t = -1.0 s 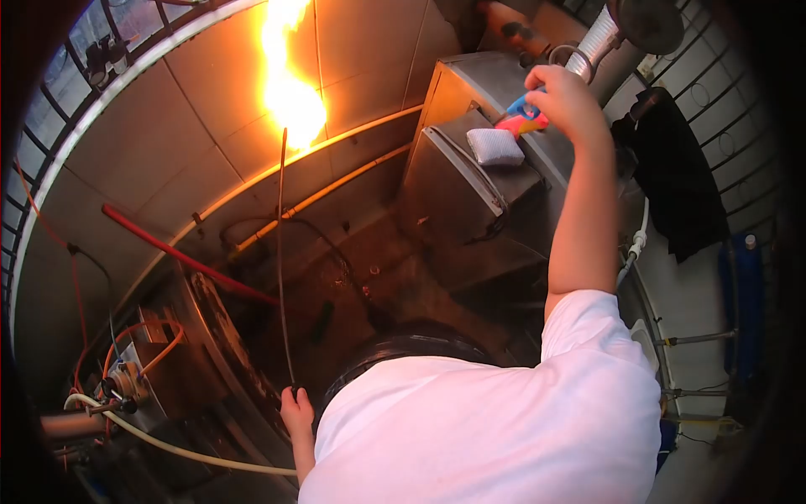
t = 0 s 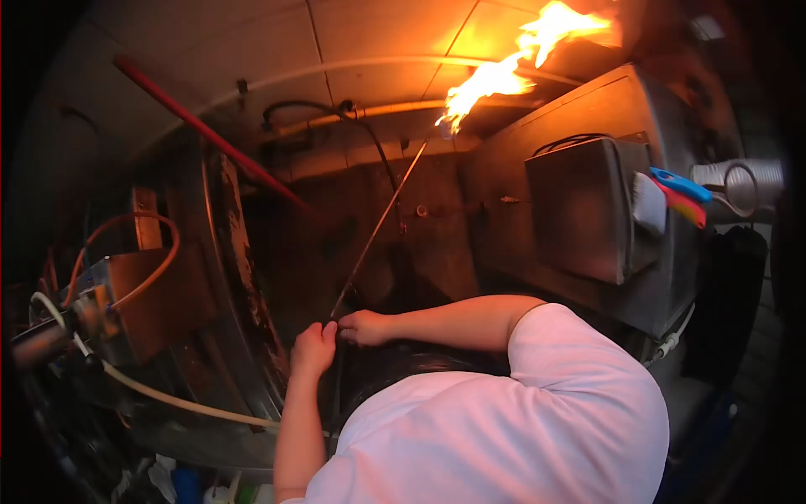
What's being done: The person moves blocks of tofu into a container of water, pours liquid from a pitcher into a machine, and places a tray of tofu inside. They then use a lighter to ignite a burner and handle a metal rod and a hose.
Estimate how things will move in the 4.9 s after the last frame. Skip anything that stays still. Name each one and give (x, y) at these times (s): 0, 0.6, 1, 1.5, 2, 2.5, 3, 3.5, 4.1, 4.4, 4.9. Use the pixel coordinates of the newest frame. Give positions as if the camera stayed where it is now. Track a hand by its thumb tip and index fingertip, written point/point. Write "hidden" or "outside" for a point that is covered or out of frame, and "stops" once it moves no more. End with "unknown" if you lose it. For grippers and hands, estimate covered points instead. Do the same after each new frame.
long metal gas torch rod: (375, 237) (374, 224) (370, 224) (386, 228) (406, 240) (416, 227) (416, 233) (426, 229) (397, 251) (443, 171) hidden
left hand: (332, 321)/(323, 333) (337, 302)/(331, 314) (338, 301)/(331, 311) (341, 304)/(332, 313) (351, 279)/(341, 281) (398, 245)/(399, 243) (399, 250)/(400, 246) (401, 249)/(399, 247) (323, 306)/(314, 306) (323, 325)/(320, 326) outside/(373, 11)
right hand: (343, 333)/(344, 335) (347, 309)/(348, 313) (413, 213)/(419, 204) (421, 197)/(426, 209) (447, 217)/(451, 222) (410, 215)/(419, 208) (416, 218)/(414, 206) (416, 250)/(418, 252) (340, 309)/(348, 311) (364, 310)/(363, 301) (463, 258)/(458, 251)

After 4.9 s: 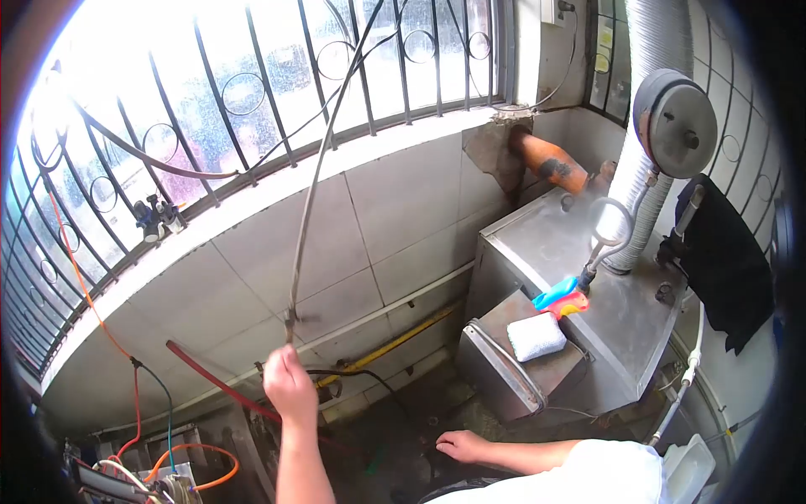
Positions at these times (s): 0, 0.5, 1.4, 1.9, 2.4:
long metal gas torch rod: (315, 183) (306, 140) hidden hidden hidden
pale yellow hose: (132, 479) (132, 479) outside outside hidden
left hand: (285, 347)/(289, 350) (349, 236)/(346, 234) outside unknown
right hand: (438, 445)/(438, 441) (444, 450)/(445, 446) outside unknown

